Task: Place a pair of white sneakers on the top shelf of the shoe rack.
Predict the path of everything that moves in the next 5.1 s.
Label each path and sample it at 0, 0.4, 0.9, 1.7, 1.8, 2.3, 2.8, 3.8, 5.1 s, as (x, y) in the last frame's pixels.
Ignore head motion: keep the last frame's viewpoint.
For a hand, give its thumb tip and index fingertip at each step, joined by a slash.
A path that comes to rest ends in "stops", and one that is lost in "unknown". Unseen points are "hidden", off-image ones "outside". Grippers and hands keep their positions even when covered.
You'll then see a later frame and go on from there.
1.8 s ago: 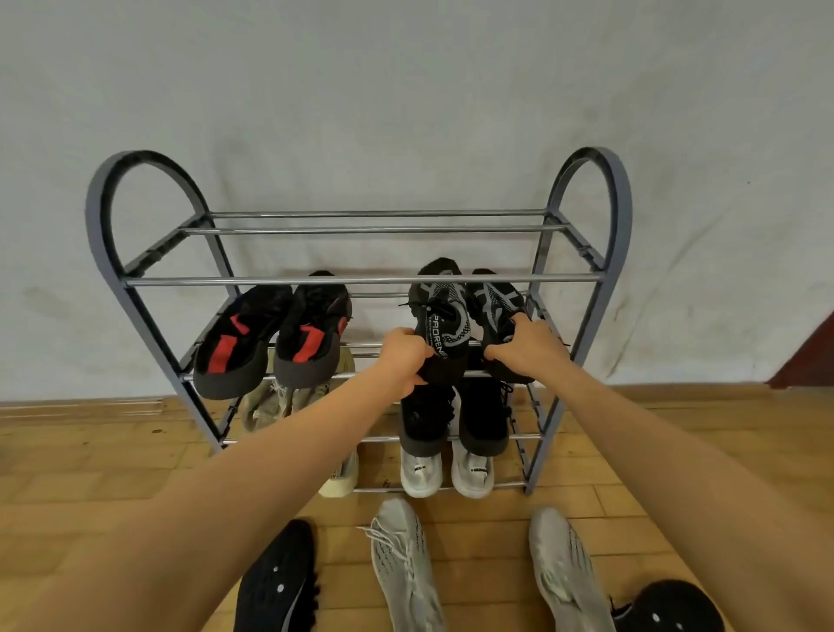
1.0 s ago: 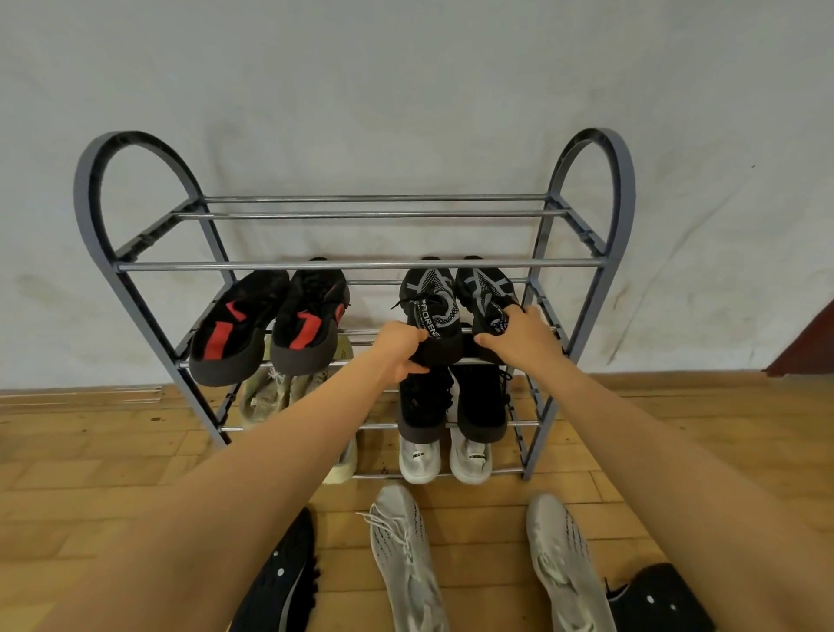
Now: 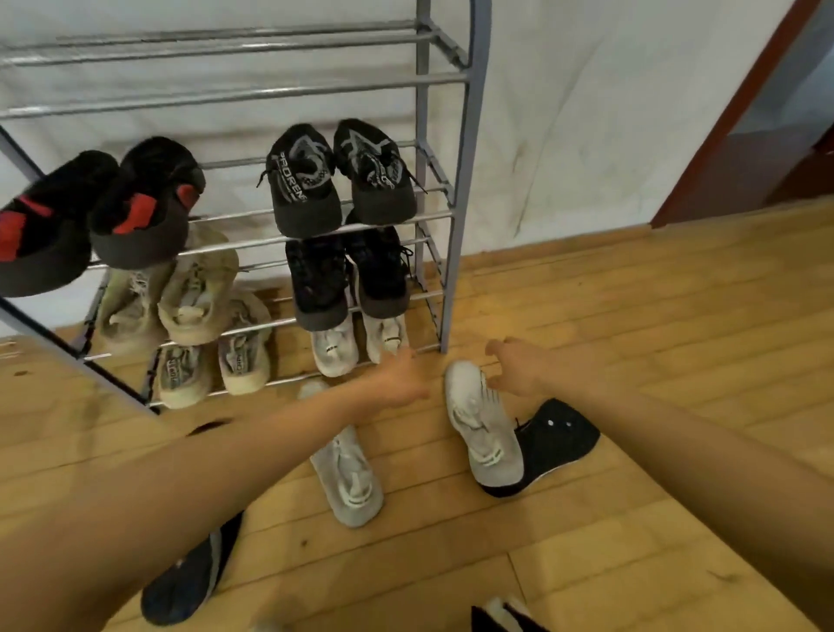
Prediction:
white knit sneaker: (343, 463) (343, 463) (337, 452) (345, 453) (346, 453) (345, 452) (346, 453) (239, 294) outside
white knit sneaker: (482, 424) (482, 424) (480, 424) (412, 439) (413, 440) (414, 442) (406, 445) (379, 280) (23, 23)
left hand: (428, 386)/(408, 344) (380, 446)/(362, 412) (370, 469)/(318, 463) (354, 474)/(328, 469) (364, 480)/(327, 488) (361, 503)/(350, 509) (355, 491)/(335, 483) (202, 353)/(207, 301) outside
right hand: (485, 381)/(487, 349) (446, 433)/(479, 393) (458, 446)/(479, 405) (399, 507)/(442, 445) (399, 512)/(445, 447) (407, 508)/(447, 473) (403, 486)/(430, 441) (397, 319)/(400, 259) outside/(69, 10)

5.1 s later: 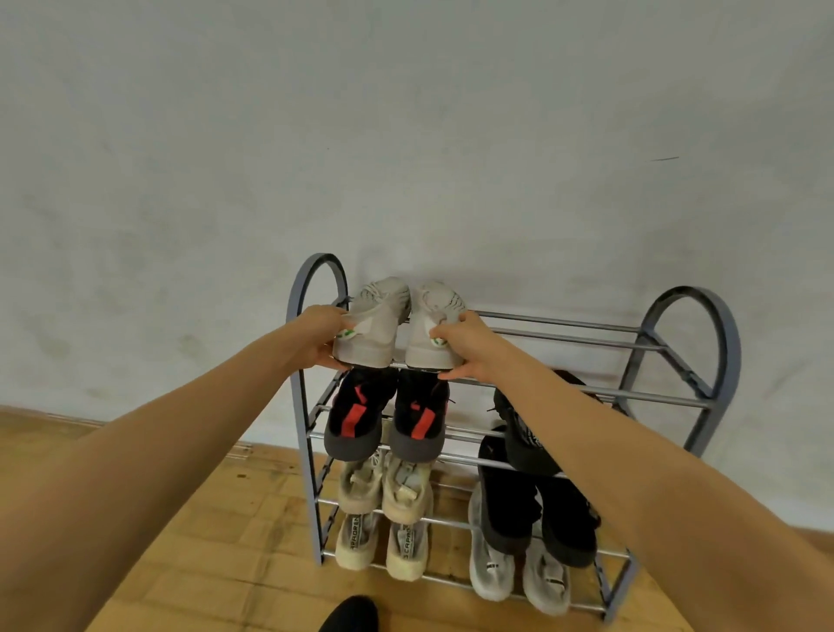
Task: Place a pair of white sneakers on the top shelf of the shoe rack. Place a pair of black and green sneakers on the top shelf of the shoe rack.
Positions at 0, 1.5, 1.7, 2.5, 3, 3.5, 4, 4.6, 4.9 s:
black and green sneaker: (352, 616) (352, 616) (352, 616) outside outside outside outside outside outside
left hand: (355, 327)/(363, 323) (395, 462)/(379, 420) (384, 544)/(377, 524) outside outside outside outside outside outside
right hand: (429, 339)/(452, 317) (448, 439)/(449, 398) (458, 528)/(452, 486) outside/(384, 628) outside/(451, 623) outside outside outside outside

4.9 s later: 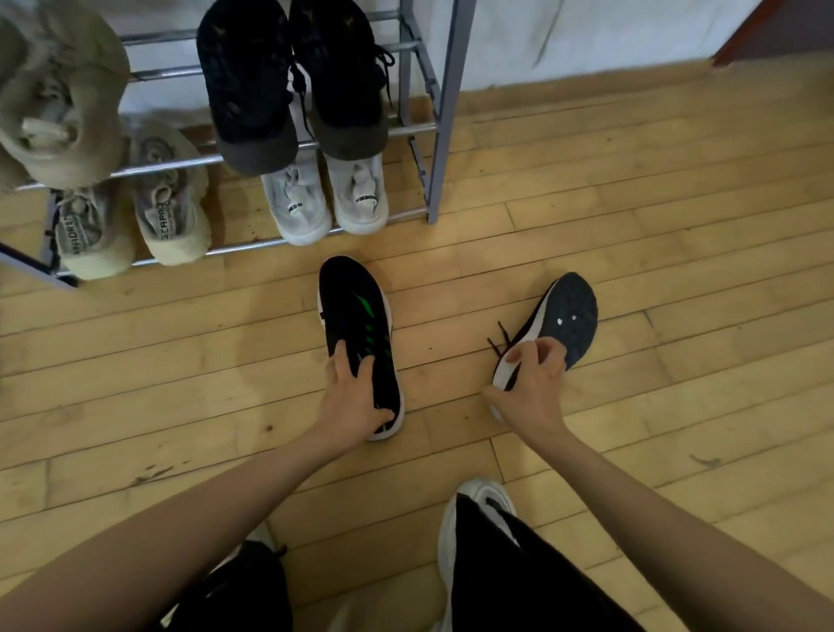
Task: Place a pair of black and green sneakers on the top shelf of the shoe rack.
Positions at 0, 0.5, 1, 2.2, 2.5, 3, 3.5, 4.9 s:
black and green sneaker: (361, 344) (356, 340) (356, 340) (357, 344) (364, 327) (401, 259) (412, 3) hidden
black and green sneaker: (547, 341) (484, 333) (476, 342) (284, 351) (266, 346) (238, 308) outside hidden
left hand: (394, 408)/(371, 353) (438, 355)/(447, 352) (448, 380)/(433, 347) (273, 417)/(253, 381) (245, 425)/(231, 388) (179, 380)/(187, 317) unknown
right hand: (490, 390)/(512, 361) (459, 374)/(483, 336) (474, 382)/(493, 346) (365, 413)/(394, 381) (407, 392)/(420, 356) (455, 266)/(453, 239) unknown

